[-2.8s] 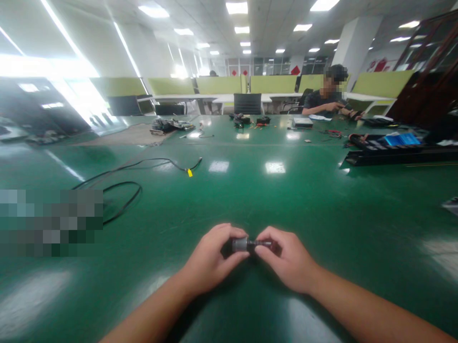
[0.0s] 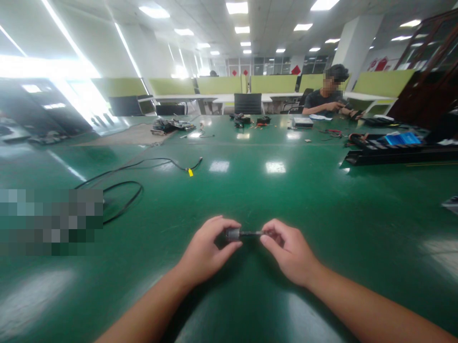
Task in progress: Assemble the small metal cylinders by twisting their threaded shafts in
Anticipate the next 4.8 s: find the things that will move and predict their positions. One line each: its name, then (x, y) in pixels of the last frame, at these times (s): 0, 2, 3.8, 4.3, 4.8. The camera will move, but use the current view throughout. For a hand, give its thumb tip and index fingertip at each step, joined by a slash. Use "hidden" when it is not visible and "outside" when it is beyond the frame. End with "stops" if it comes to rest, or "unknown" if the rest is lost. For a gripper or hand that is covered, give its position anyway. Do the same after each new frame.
metal cylinder with threaded shaft: (239, 234) (10, 326) (10, 326) (120, 259) (168, 230)
left hand: (237, 243)/(239, 229) (176, 277)/(172, 251) unknown
right hand: (263, 238)/(261, 239) (250, 274)/(245, 263) (252, 300)/(239, 270) (251, 299)/(239, 271) (261, 238)/(260, 230)

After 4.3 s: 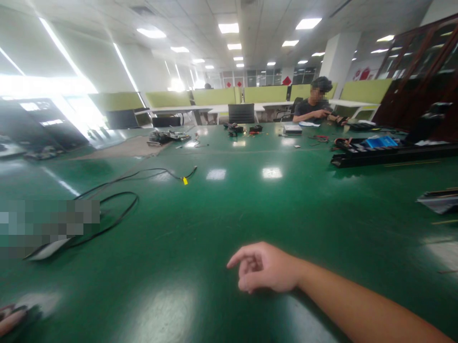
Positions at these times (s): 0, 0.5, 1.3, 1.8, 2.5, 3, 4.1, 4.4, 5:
metal cylinder with threaded shaft: (117, 262) (162, 236) (236, 247) stops
right hand: (238, 294)/(229, 271) (249, 239)/(249, 232) (251, 255)/(244, 239) (249, 254)/(242, 243) (248, 254)/(243, 247) (248, 253)/(242, 246) (246, 250)/(242, 249) stops

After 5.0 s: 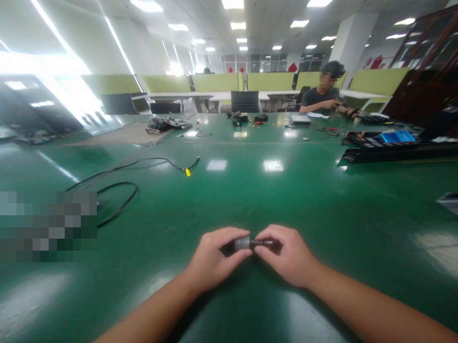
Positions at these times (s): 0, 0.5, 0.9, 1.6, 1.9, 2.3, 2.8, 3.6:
metal cylinder with threaded shaft: (248, 243) (246, 242) (245, 240) (244, 239) (243, 237) (242, 237) stops
left hand: (250, 251)/(250, 237) (247, 249)/(249, 235) (246, 248)/(247, 234) (243, 247)/(245, 231) (243, 246)/(245, 231) (242, 245)/(243, 230) (241, 243)/(242, 228) (240, 241)/(240, 226)
right hand: (258, 249)/(256, 248) (259, 248)/(258, 246) (259, 246)/(258, 244) (261, 243)/(260, 242) (262, 242)/(260, 241) stops

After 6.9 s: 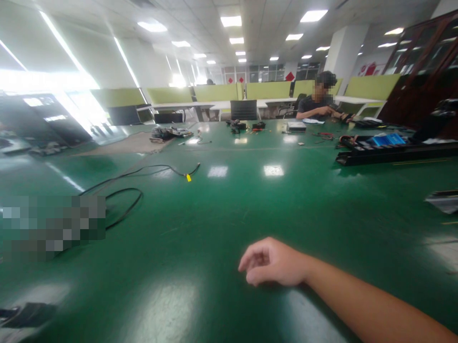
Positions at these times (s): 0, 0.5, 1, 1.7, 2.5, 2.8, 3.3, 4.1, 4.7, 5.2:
metal cylinder with threaded shaft: (29, 314) (99, 275) (138, 254) (236, 252) (239, 257) (241, 258) (242, 257) (240, 255) (239, 253) (238, 252)
right hand: (246, 288)/(240, 273) (246, 286)/(241, 273) (246, 287)/(242, 274) (259, 258)/(249, 245) (250, 265)/(244, 256) (250, 265)/(246, 261) (250, 261)/(247, 260) (252, 261)/(252, 261) stops

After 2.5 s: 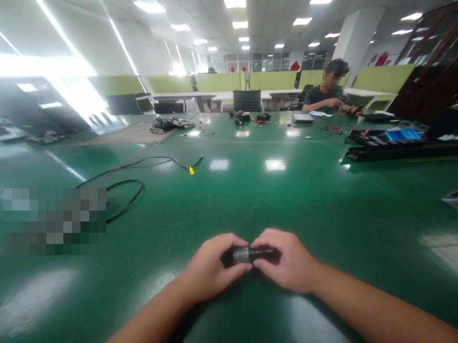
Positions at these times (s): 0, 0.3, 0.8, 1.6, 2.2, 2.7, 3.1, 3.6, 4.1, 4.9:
left hand: (247, 266)/(247, 251) (250, 267)/(249, 252) (249, 264)/(248, 251) (247, 262)/(247, 251) (246, 262)/(245, 248) (245, 260)/(244, 247) (245, 259)/(244, 246) (244, 258)/(244, 245) (244, 258)/(243, 244) (243, 255)/(243, 241)
right hand: (259, 263)/(253, 254) (258, 263)/(254, 259) (258, 259)/(255, 258) (260, 259)/(260, 259) (259, 258)/(260, 257) (259, 256)/(259, 255) (258, 256)/(259, 255) (258, 255)/(259, 254) stops

